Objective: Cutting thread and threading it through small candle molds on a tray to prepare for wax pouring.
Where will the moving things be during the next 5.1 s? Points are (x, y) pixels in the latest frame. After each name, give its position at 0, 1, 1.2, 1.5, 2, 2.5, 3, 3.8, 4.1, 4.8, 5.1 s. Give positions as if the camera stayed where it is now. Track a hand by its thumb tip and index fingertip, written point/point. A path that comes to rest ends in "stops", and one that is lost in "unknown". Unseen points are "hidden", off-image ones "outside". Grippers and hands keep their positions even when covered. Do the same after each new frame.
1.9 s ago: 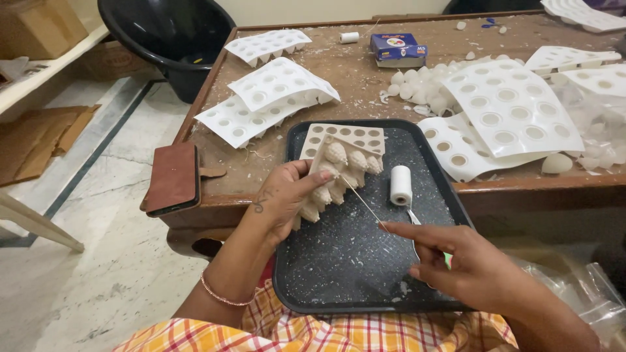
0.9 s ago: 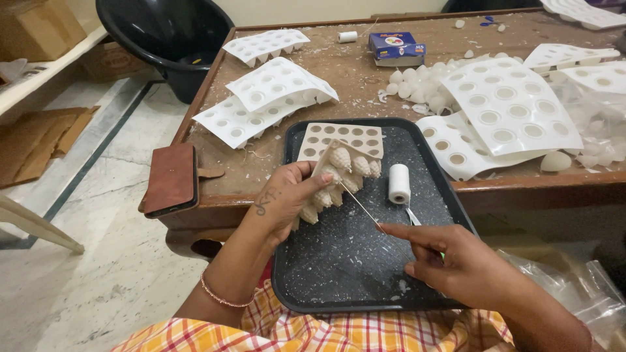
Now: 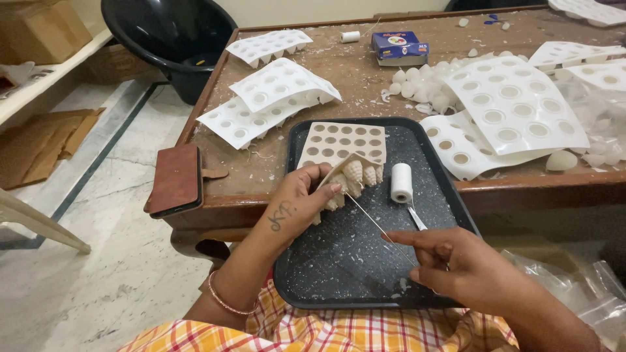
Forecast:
beige silicone candle mold: (338, 161) (338, 162) (338, 162) (340, 161) (343, 167) (343, 172) (345, 170) (347, 174) (351, 173) (354, 172) (359, 177)
long metal needle: (366, 213) (360, 214) (361, 213) (361, 211) (365, 207) (346, 180) (346, 180) (362, 158) (370, 141) (379, 152) (397, 136)
white thread strand: hidden hidden hidden hidden (403, 272) (403, 263) (403, 263) (397, 248) (404, 237) (403, 240) (380, 207)
left hand: (341, 185)/(344, 182) (343, 191)/(345, 181) (343, 192)/(345, 181) (348, 194)/(348, 182) (351, 202)/(358, 184) (362, 213)/(358, 198) (368, 221)/(372, 208) (365, 220)/(375, 209) (365, 222)/(373, 210) (368, 229)/(373, 218) (366, 244)/(378, 231)
right hand: (409, 279)/(382, 233) (390, 270)/(372, 229) (389, 270)/(370, 229) (386, 263)/(369, 224) (381, 250)/(374, 224) (385, 230)/(389, 213) (359, 191)/(349, 186) (367, 194)/(363, 193) (368, 171)/(364, 171) (372, 197)/(374, 193) (388, 168)/(383, 168)

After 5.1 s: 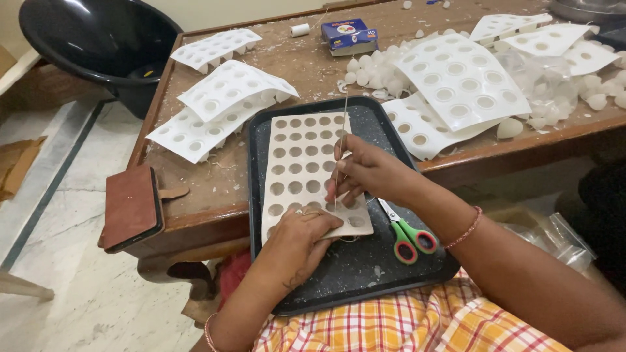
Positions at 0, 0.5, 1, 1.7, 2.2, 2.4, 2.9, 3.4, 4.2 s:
beige silicone candle mold: (311, 174) (306, 169) (298, 168) (288, 174) (289, 175) (290, 174) stops
long metal needle: (343, 127) (392, 103) (329, 166) (327, 189) (326, 204) (328, 206) (336, 233) (374, 168) (370, 178)
green-handled scissors: (406, 234) (406, 234) (406, 234) (406, 234) (406, 234) (406, 234) (406, 234) (406, 234) (379, 232)
white thread strand: (335, 200) (348, 221) (330, 213) (327, 218) (323, 228) (325, 228) (340, 214) (336, 232) (336, 232)
left hand: (328, 239)/(338, 225) (327, 220)/(325, 208) (320, 204)/(321, 193) (319, 230)/(321, 213) (314, 225)/(318, 210) (313, 225)/(318, 210) (311, 223)/(315, 204) (327, 222)/(319, 207) (316, 205)/(315, 200)
right hand: (339, 161)/(335, 161) (394, 142)/(392, 127) (340, 224)/(342, 205) (345, 229)/(343, 221) (348, 239)/(350, 236) (348, 240)/(351, 238) (352, 235)/(357, 229) (390, 191)/(394, 180) (421, 239)/(421, 225)

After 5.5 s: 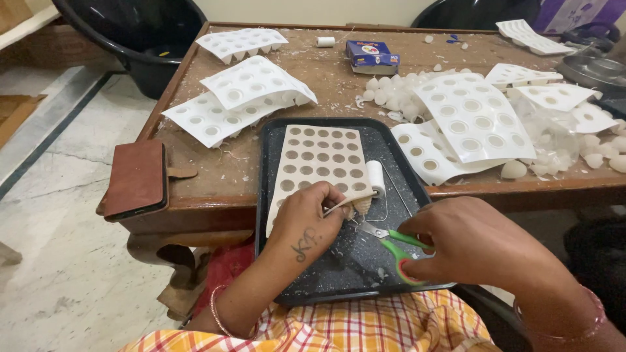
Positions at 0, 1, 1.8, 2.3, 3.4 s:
green-handled scissors: (393, 242) (401, 244) (403, 247) (399, 246) (425, 249)
right hand: (405, 272)/(406, 236) (408, 268)/(407, 239) (412, 270)/(412, 246) (408, 271)/(412, 248) (440, 273)/(442, 244)

